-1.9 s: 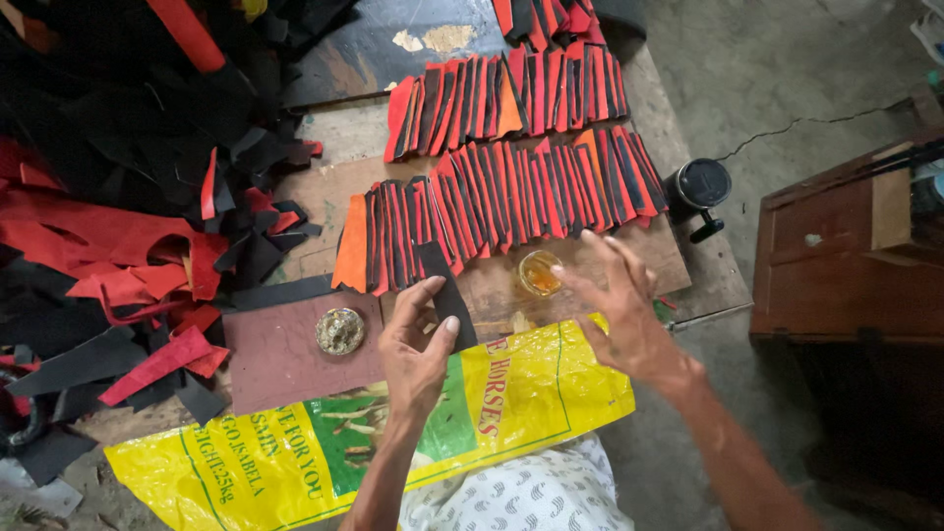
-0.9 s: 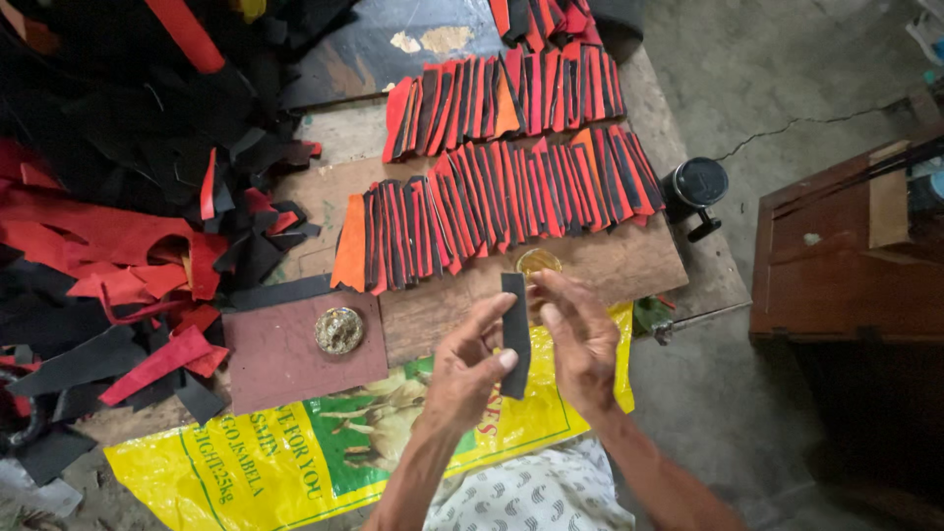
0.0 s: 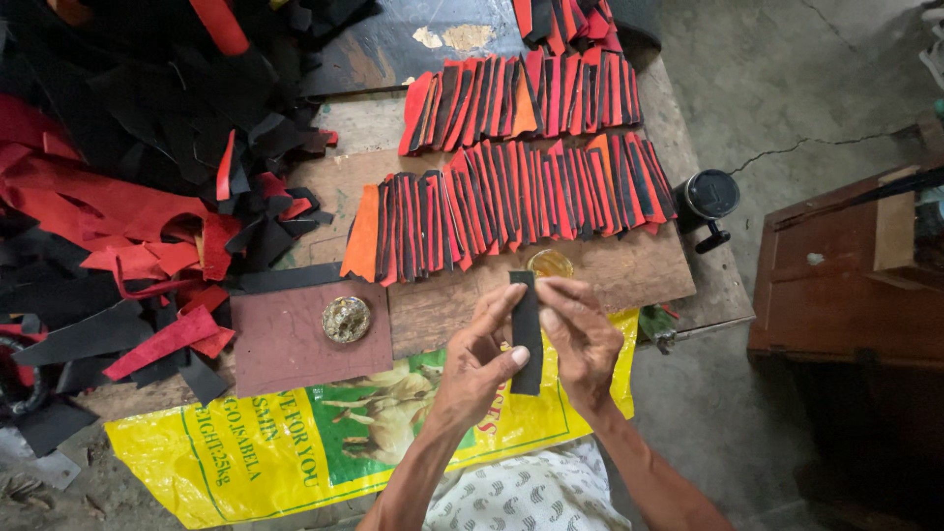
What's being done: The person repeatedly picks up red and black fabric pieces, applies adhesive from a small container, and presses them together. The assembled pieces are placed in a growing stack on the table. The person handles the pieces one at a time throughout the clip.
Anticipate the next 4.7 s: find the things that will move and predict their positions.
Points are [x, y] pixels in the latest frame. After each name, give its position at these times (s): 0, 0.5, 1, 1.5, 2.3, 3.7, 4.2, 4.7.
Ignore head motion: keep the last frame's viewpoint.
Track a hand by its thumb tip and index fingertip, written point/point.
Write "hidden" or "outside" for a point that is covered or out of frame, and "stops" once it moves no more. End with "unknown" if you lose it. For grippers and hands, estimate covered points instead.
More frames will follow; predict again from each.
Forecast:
black rectangular fabric strip: [525, 332] [511, 318] [498, 305] [491, 289] [481, 286] [377, 142] [410, 133] [403, 131]
left hand: [527, 353]/[522, 290] [515, 341]/[505, 276] [506, 326]/[483, 266] [511, 331]/[490, 268] [498, 325]/[474, 263] [377, 168]/[375, 135] [405, 143]/[413, 125] [400, 142]/[404, 120]
right hand: [548, 313]/[542, 289] [541, 336]/[531, 315] [555, 351]/[538, 346] [533, 342]/[522, 305] [539, 345]/[531, 320] [572, 311]/[570, 276] [540, 292]/[541, 260] [544, 229]/[545, 196]

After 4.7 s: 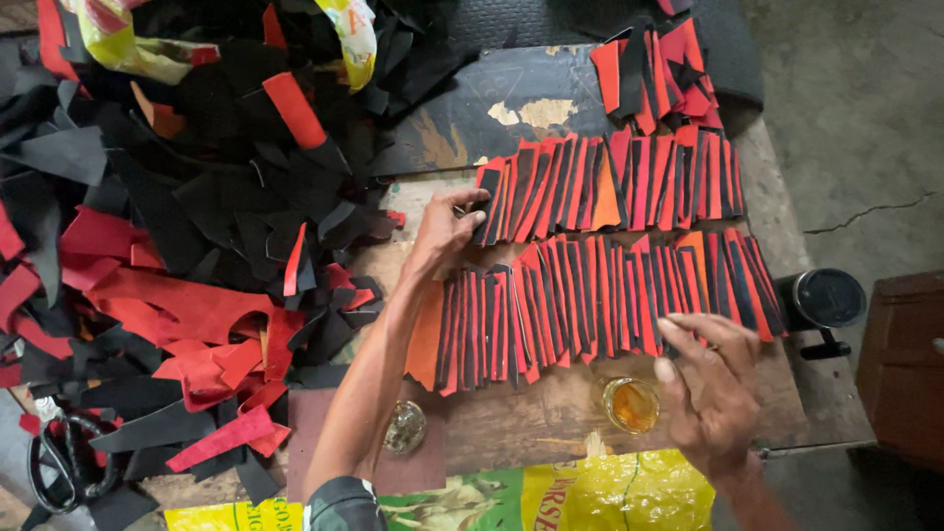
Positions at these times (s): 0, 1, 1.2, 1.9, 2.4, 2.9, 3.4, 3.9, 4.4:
red rectangular fabric strip: [606, 75] [606, 75] [618, 66] [625, 346] [582, 419] [581, 421] [637, 468] [638, 468] [631, 457]
left hand: [481, 214]/[485, 191] [466, 219]/[467, 202] [467, 224]/[470, 207] [580, 370]/[599, 333] [582, 429]/[586, 409] [582, 435]/[584, 408] [651, 515]/[643, 431] [651, 521]/[641, 435] [642, 504]/[629, 421]
right hand: [664, 361]/[669, 326] [627, 85]/[666, 21] [626, 92]/[665, 35] [686, 372]/[677, 352] [705, 446]/[673, 420] [699, 462]/[674, 433] [676, 465]/[670, 422] [667, 456]/[656, 414] [669, 495]/[657, 444]

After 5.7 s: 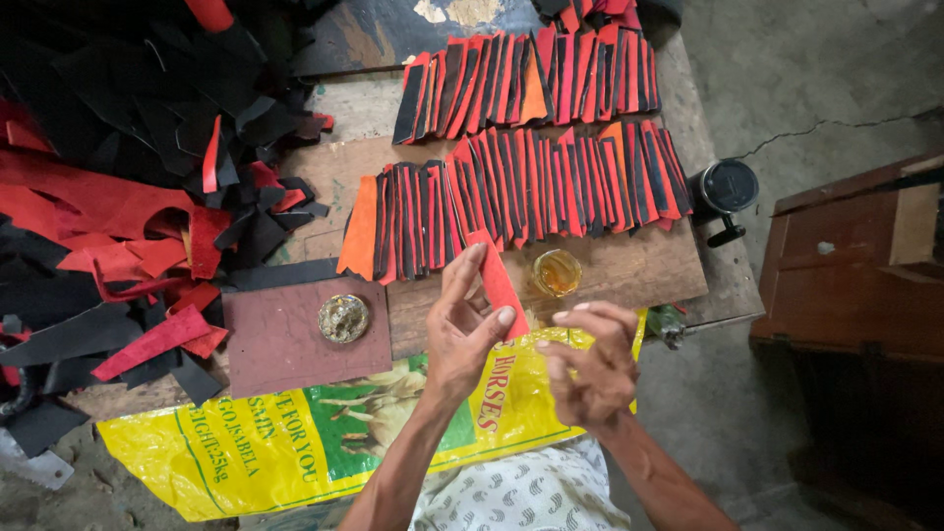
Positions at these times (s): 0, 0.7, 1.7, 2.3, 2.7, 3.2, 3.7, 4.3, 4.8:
red rectangular fabric strip: [499, 285] [530, 320] [489, 279] [400, 118] [402, 116] [407, 121] [407, 108] stops
black tapered fabric piece: hidden hidden outside outside outside outside outside [521, 195] [473, 300]
left hand: [512, 313]/[482, 247] [533, 348]/[525, 280] [498, 303]/[469, 248] [395, 122]/[398, 97] [398, 122]/[402, 99] [401, 128]/[404, 115] [383, 116]/[383, 96] [507, 174]/[505, 135] [478, 309]/[467, 255]
right hand: [551, 353]/[542, 335] [560, 307]/[546, 260] [544, 360]/[531, 316] [531, 306]/[534, 261] [525, 282]/[526, 242] [576, 24]/outside [563, 5]/outside [537, 223]/[573, 144] [591, 313]/[568, 277]

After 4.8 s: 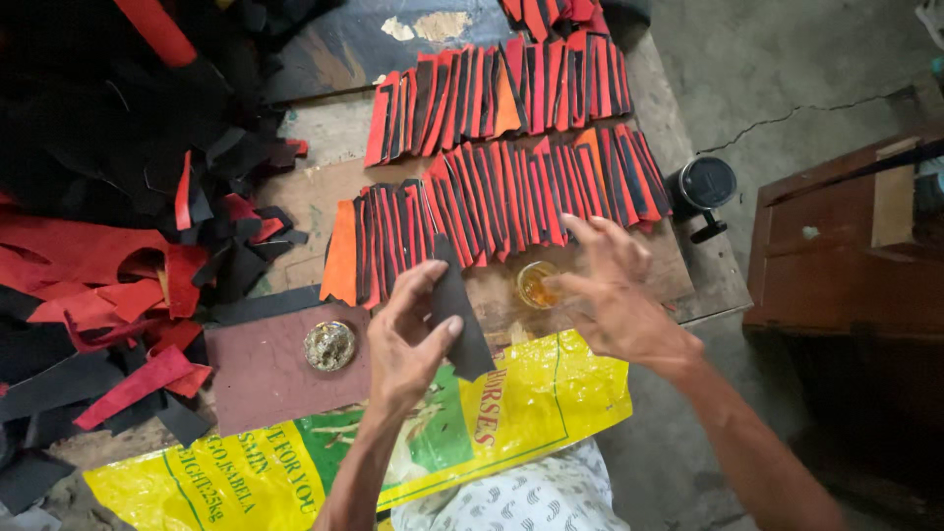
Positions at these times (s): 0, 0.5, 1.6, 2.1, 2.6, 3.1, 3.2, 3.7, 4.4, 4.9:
black tapered fabric piece: [459, 313] [461, 334] [470, 341] [518, 364] [521, 362] [521, 359] [521, 359] [512, 348] [501, 328] [496, 313]
left hand: [460, 325]/[445, 271] [463, 351]/[449, 296] [473, 357]/[460, 304] [525, 388]/[517, 310] [524, 389]/[512, 304] [522, 390]/[514, 302] [523, 386]/[513, 301] [513, 372]/[497, 290] [497, 347]/[477, 280] [505, 355]/[482, 283]
right hand: [576, 319]/[549, 285] [562, 317]/[546, 299] [588, 334]/[565, 306] [542, 326]/[541, 294] [540, 326]/[534, 295] [540, 332]/[533, 294] [539, 331]/[532, 296] [544, 361]/[525, 332] [567, 363]/[544, 349] [537, 363]/[518, 319]

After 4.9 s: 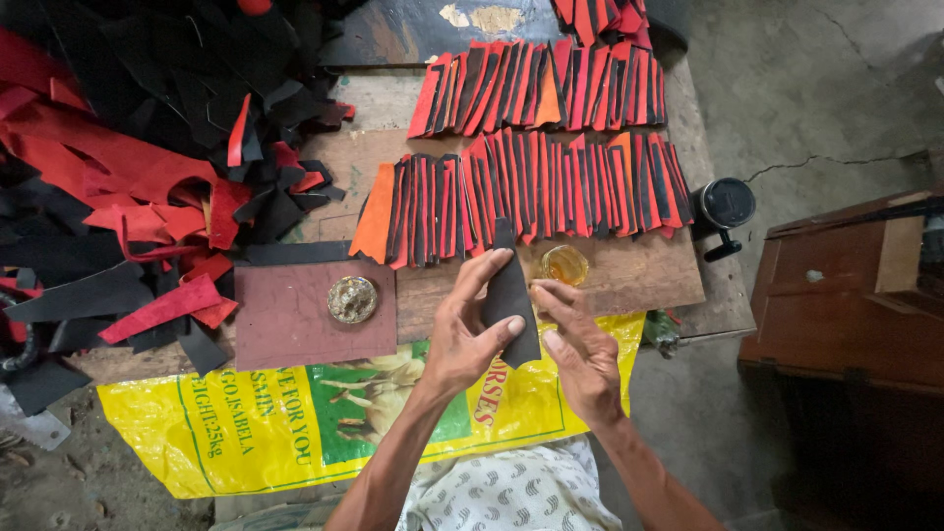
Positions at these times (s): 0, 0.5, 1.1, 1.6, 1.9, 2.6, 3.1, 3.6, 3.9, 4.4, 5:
black tapered fabric piece: [509, 298] [505, 292] [494, 284] [490, 283] [485, 279] [487, 277] [459, 267] [398, 125] [403, 108] [408, 109] [414, 93]
left hand: [521, 324]/[508, 255] [519, 316]/[499, 249] [514, 314]/[483, 241] [510, 314]/[475, 239] [506, 312]/[470, 237] [509, 308]/[472, 234] [484, 289]/[433, 225] [397, 144]/[401, 98] [403, 126]/[415, 87] [407, 128]/[418, 90] [396, 105]/[408, 71]
right hand: [550, 338]/[537, 294] [547, 345]/[533, 304] [530, 350]/[533, 313] [528, 346]/[530, 319] [546, 358]/[540, 336] [542, 353]/[527, 307] [521, 354]/[514, 311] [546, 214]/[543, 168] [520, 214]/[523, 163] [527, 173]/[535, 126] [582, 20]/outside

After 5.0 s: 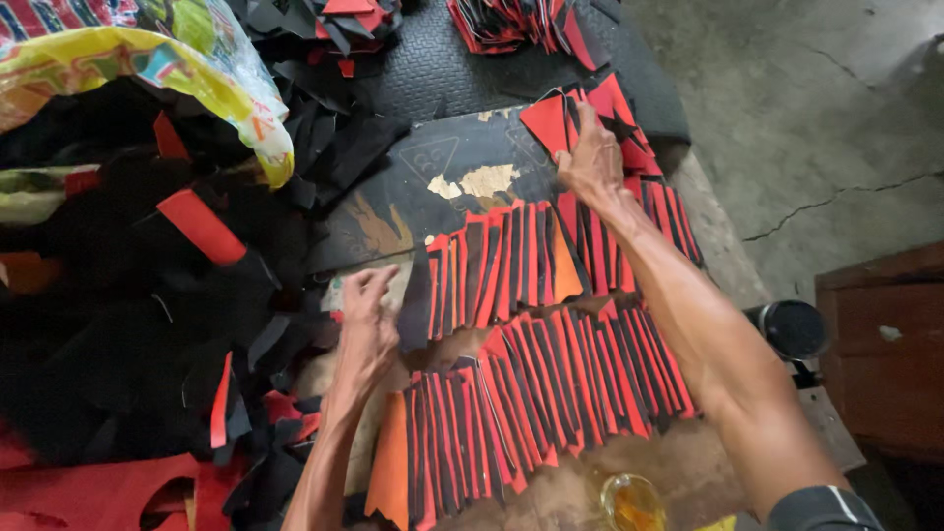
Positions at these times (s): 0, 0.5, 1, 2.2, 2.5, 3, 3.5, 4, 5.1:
red triangular fabric piece: [546, 124] [531, 122] [558, 294] [575, 382] [425, 363] [410, 318] [448, 257] [448, 258] outside
left hand: [389, 305]/[394, 268] [387, 312]/[380, 278] [517, 367]/[520, 341] [569, 404]/[567, 399] [425, 403]/[413, 377] [429, 332]/[419, 345] [385, 317]/[381, 297] [394, 322]/[388, 298] outside
right hand: [563, 149]/[584, 103] [547, 154]/[571, 110] [601, 362]/[622, 270] [605, 392]/[622, 311] [652, 454]/[655, 392] [553, 405]/[561, 326] [452, 252]/[464, 197] [449, 260]/[461, 202] [685, 526]/[650, 497]

